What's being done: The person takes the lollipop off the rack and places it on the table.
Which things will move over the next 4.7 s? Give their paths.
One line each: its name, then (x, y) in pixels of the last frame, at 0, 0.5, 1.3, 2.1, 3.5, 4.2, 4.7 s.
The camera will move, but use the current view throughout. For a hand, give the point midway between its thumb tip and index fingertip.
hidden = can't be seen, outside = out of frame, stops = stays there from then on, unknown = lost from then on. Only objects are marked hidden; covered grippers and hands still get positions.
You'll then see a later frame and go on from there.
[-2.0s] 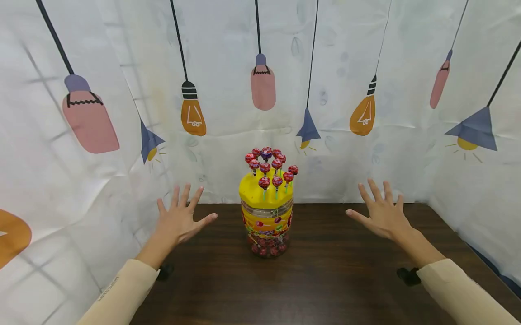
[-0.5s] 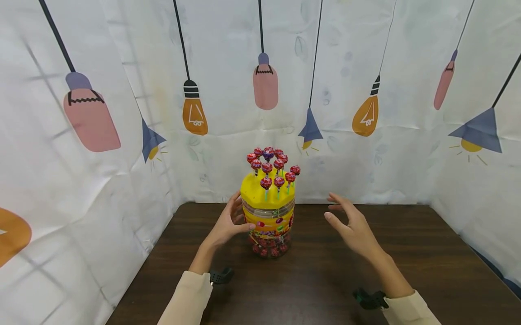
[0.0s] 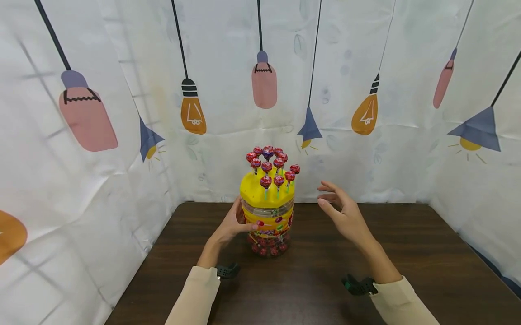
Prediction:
dark red lollipop with green stick: (295, 171) (295, 171) (295, 171) (294, 170) (313, 189) (321, 199) (321, 210)
right hand: (314, 192) (307, 180) (295, 168) (286, 168) (307, 187) (315, 199) (314, 209)

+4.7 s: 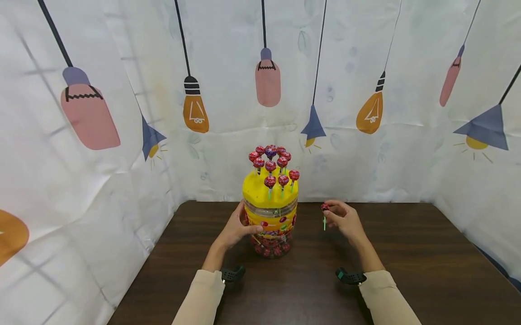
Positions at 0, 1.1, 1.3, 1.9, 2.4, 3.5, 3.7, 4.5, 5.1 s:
dark red lollipop with green stick: (325, 209) (322, 224) (321, 225) stops
right hand: (318, 209) (315, 224) (315, 225) (314, 227) (315, 228) (307, 193) (304, 191) (288, 176) (284, 176)

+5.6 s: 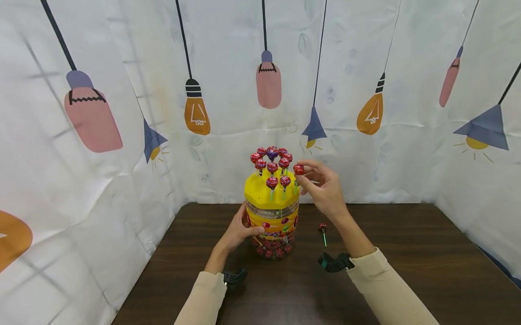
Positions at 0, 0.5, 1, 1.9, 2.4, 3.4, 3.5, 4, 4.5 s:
bright red lollipop with green stick: (299, 172) (307, 175) (318, 188) (333, 198) (334, 206) (333, 223) (332, 224) (331, 226) (331, 228)
right hand: (290, 171) (299, 175) (310, 188) (327, 198) (327, 206) (325, 224) (325, 225) stops

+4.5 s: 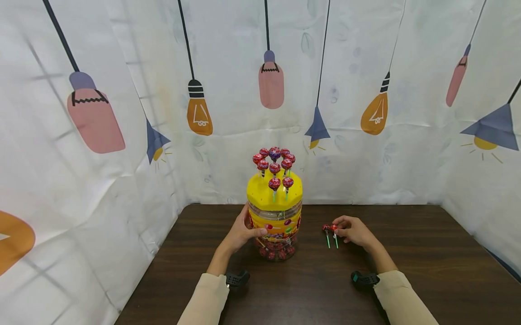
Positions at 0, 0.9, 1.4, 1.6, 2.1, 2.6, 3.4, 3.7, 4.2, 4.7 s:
red lollipop with green stick: (287, 184) (287, 184) (287, 184) (287, 184) (287, 184) (286, 184) (291, 176) (301, 179) (321, 192) (332, 198)
right hand: (327, 230) (325, 204) (311, 197) (303, 195) (285, 184) (278, 184) (283, 176) (293, 178) (314, 193) (326, 198)

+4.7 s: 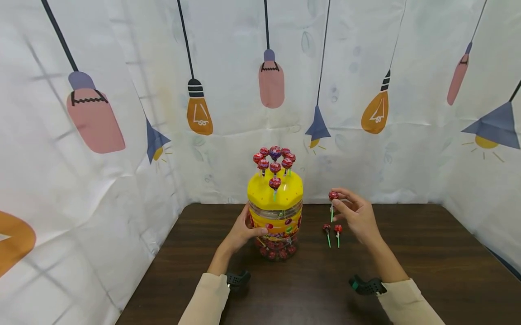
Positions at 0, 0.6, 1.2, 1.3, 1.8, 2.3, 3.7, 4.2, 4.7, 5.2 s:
red lollipop with green stick: (333, 198) (342, 200) (347, 209) (347, 211) (346, 220) (345, 229) (346, 231) (346, 236) stops
right hand: (326, 198) (336, 199) (340, 207) (340, 209) (340, 219) (339, 228) (338, 230) (341, 226) (333, 208) (310, 204)

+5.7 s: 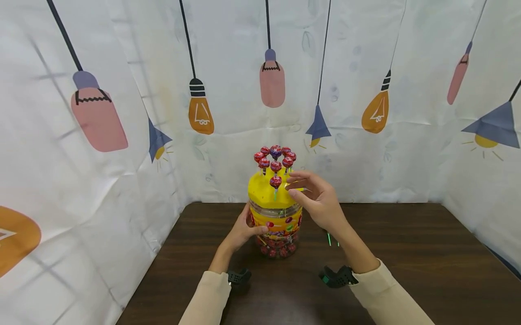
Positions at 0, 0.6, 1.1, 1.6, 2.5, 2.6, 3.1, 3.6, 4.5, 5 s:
red lollipop with green stick: (275, 184) (274, 184) (273, 184) (278, 175) (315, 184) (319, 186) (337, 193) (349, 194) (353, 202) (355, 212)
right hand: (283, 185) (268, 185) (265, 184) (270, 176) (308, 185) (313, 187) (332, 194) (343, 194) (349, 203) (349, 212)

